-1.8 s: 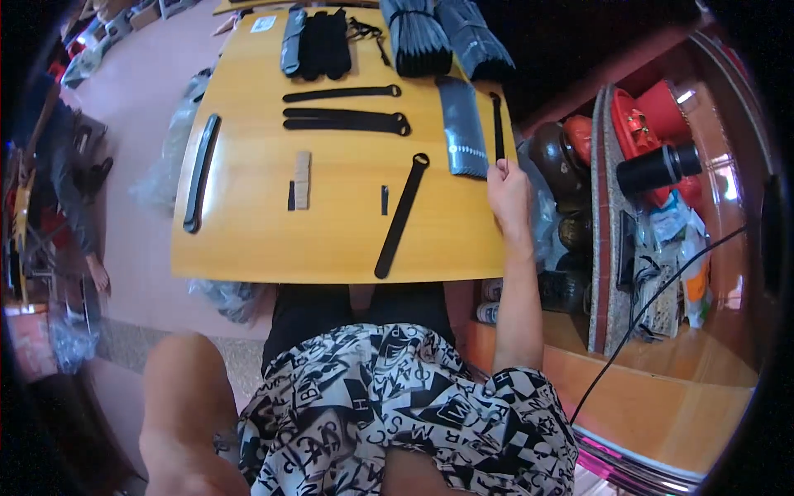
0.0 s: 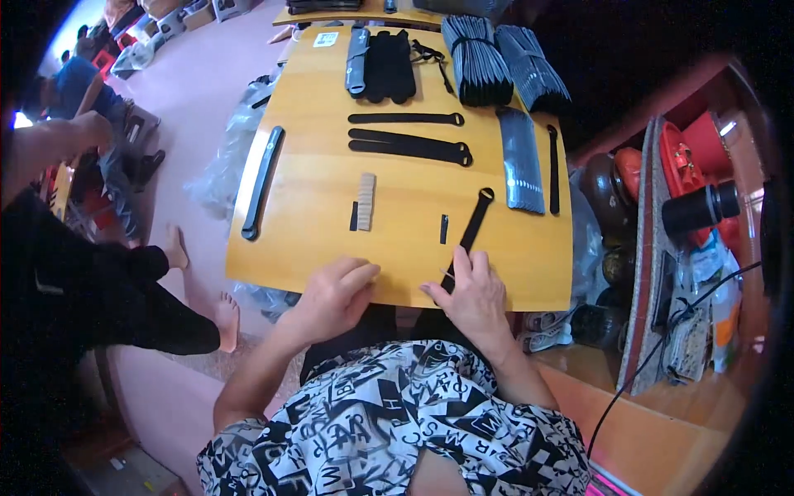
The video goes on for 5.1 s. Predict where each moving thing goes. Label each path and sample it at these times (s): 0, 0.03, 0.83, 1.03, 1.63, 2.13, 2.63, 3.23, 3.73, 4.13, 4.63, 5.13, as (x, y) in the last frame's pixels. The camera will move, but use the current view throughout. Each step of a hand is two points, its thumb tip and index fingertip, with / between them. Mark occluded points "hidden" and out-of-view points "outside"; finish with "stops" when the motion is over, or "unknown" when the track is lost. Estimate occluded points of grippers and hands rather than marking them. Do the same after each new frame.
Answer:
black and gray hook-and-loop strap: (466, 242) (471, 245) (481, 234) (474, 240) (413, 282) (404, 258) (406, 225) (408, 212) stops
black and gray hook-and-loop strap: (409, 151) (409, 151) (409, 151) (409, 151) (409, 151) (409, 151) (409, 151) (409, 151) (409, 151) (409, 151) (394, 160) (407, 190)
small cardboard strip: (366, 202) (366, 202) (365, 193) (367, 187) (294, 166) stops
small blue-handled pick tool: hidden hidden hidden hidden hidden hidden (487, 223) (482, 214) (481, 171) (479, 139) (470, 128) (476, 166)
left hand: (368, 287)/(376, 272) (370, 289)/(377, 274) (365, 223)/(367, 206) (363, 209)/(360, 201) (382, 268)/(385, 250) (353, 256)/(353, 253) (348, 222)/(348, 218) (347, 204)/(345, 200) (345, 202)/(342, 198) (397, 168)/(401, 155) (447, 163)/(448, 156) (455, 219)/(469, 207)
right hand: (432, 284)/(458, 257) (439, 285)/(462, 259) (507, 277)/(506, 268) (504, 277)/(504, 270) (466, 290)/(463, 286) (473, 270)/(472, 265) (473, 234)/(475, 230) (471, 222)/(477, 221) (473, 216)/(482, 212) (472, 147)/(478, 146) (457, 149)/(472, 150) (454, 153)/(472, 149)

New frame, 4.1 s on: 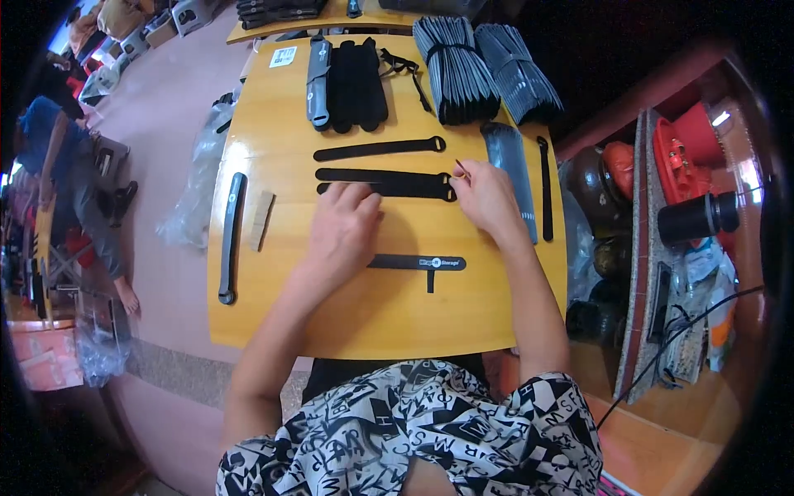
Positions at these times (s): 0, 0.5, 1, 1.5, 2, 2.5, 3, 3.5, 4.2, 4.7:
black and gray hook-and-loop strap: (391, 190) (369, 197) (386, 245) (375, 333) (392, 336) (394, 300) (391, 273) stops
small blue-handled pick tool: (462, 167) (450, 152) (461, 200) (471, 258) (479, 322) (492, 285) (492, 263) (490, 264) (484, 264) (477, 269)
left hand: (373, 216)/(375, 202) (427, 197)/(429, 188) (442, 274)/(456, 262) (330, 408)/(338, 396) (325, 357)/(332, 333) (328, 299)/(328, 299) (322, 271)/(323, 268) (323, 267)/(321, 266) stops
right hand: (455, 179)/(461, 175) (437, 178)/(454, 176) (434, 182)/(454, 175) (438, 255)/(431, 251) (454, 330)/(451, 322) (464, 301)/(463, 291) (464, 273)/(465, 274) (466, 271)/(468, 275) (463, 268)/(468, 276) (461, 265)/(471, 273)

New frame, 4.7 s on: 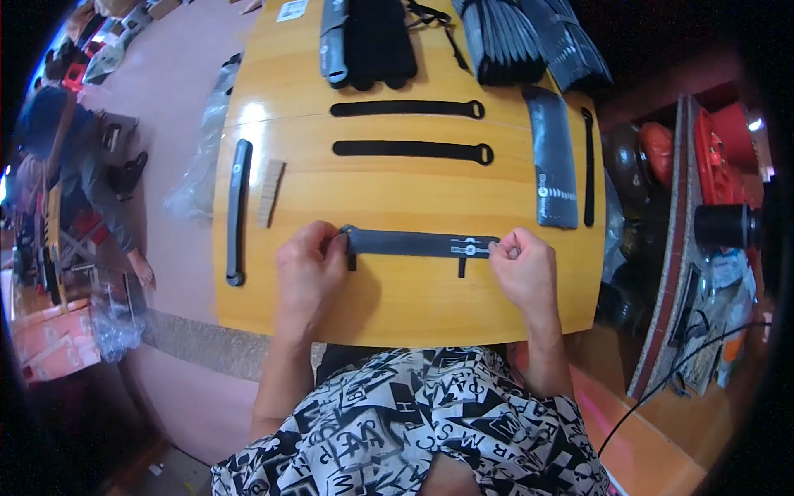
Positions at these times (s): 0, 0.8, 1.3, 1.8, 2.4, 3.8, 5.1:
black and gray hook-and-loop strap: (413, 150) (413, 150) (412, 150) (468, 187) (453, 378) (417, 256) (417, 255)
small blue-handled pick tool: (512, 252) (425, 201) (360, 167) (362, 169) (508, 412) (520, 259) (506, 257)
left hand: (341, 240)/(335, 242) (354, 277)/(350, 256) (345, 276)/(340, 264) (346, 273)/(342, 266) (431, 393)/(429, 385) (338, 255)/(334, 251) (336, 249)/(333, 248)
right hand: (496, 246)/(506, 255) (473, 254)/(487, 250) (385, 164)/(374, 149) (391, 169)/(390, 158) (471, 409)/(471, 408) (499, 261)/(503, 268) (494, 258)/(501, 266)

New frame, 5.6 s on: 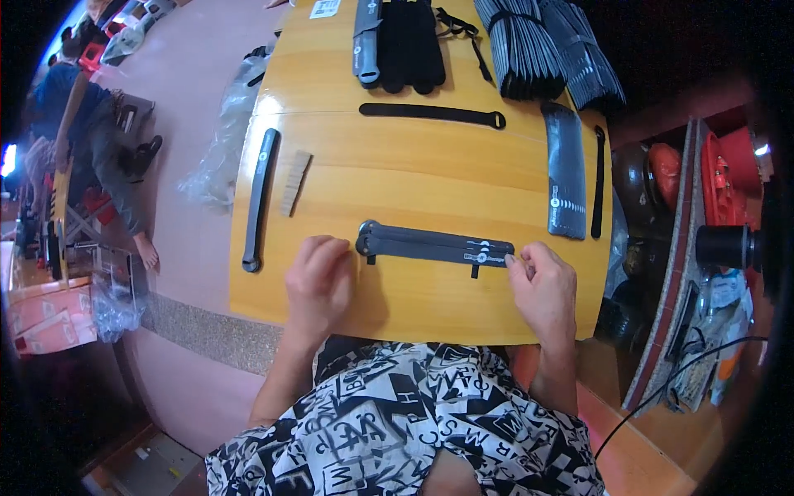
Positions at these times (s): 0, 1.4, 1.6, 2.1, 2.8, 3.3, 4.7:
black and gray hook-and-loop strap: (433, 113) (448, 127) (387, 200) (406, 299) (432, 264) (433, 258) (432, 258)
small blue-handled pick tool: hidden (534, 275) (495, 279) (495, 317) (526, 265) (527, 260) hidden
left hand: (346, 257)/(346, 244) (415, 139)/(422, 128) (397, 241)/(390, 220) (355, 282)/(354, 255) (352, 258)/(351, 253) (357, 250)/(353, 246) (358, 253)/(347, 255)
right hand: (511, 262)/(522, 263) (508, 277)/(499, 278) (470, 285)/(467, 255) (478, 317)/(480, 315) (507, 270)/(508, 271) (508, 266)/(507, 269) (506, 263)/(513, 267)

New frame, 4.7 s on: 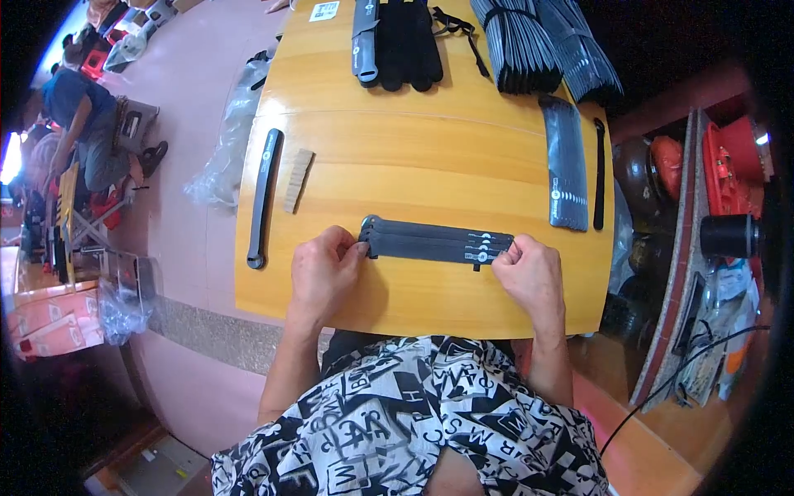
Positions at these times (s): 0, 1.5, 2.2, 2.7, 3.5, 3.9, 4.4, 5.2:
narrow stack of gray straps: (264, 197) (255, 204) (434, 311) (463, 296) (432, 308) (432, 318) (436, 310) (425, 315)
small blue-handled pick tool: hidden hidden (491, 309) (554, 282) (492, 307) (482, 313) (474, 319) (486, 318)
left hand: (361, 248)/(351, 250) (252, 201)/(250, 186) (438, 344)/(444, 308) (428, 340)/(432, 293) (438, 333)/(440, 290) (449, 340)/(450, 311) (437, 330)/(446, 316) (434, 331)/(434, 311)
right hand: (509, 256)/(516, 260) (497, 318)/(483, 301) (462, 319)/(453, 296) (520, 290)/(505, 272) (462, 325)/(455, 316) (460, 332)/(452, 335) (453, 327)/(454, 333) (456, 327)/(453, 325)

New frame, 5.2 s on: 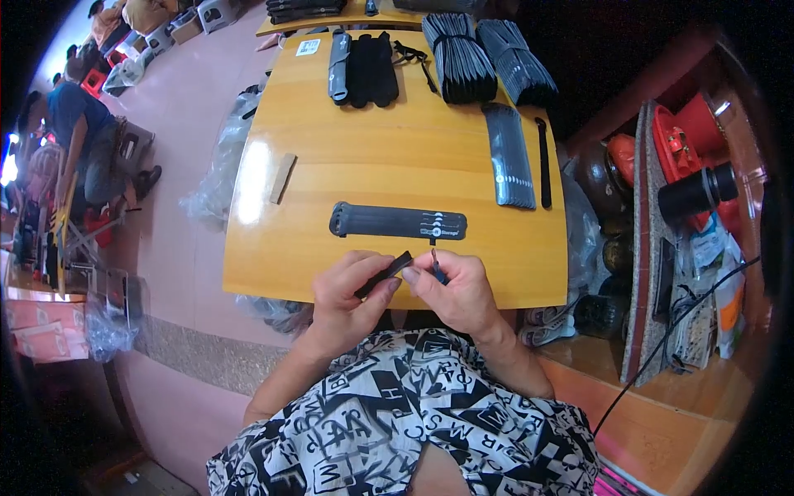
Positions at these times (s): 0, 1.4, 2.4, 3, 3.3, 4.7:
narrow stack of gray straps: (385, 273) (398, 282) (395, 281) (382, 281) (369, 265) (229, 288)
small blue-handled pick tool: (437, 267) (436, 269) (421, 277) (412, 259) (402, 257) (444, 128)
left hand: (393, 283)/(391, 263) (402, 290)/(400, 271) (397, 288)/(396, 278) (379, 277)/(383, 273) (367, 262)/(371, 261) (165, 273)/(173, 254)
right hand: (410, 274)/(409, 277) (413, 282)/(414, 291) (398, 288)/(393, 290) (386, 276)/(392, 299) (371, 265)/(374, 282) (435, 144)/(440, 153)

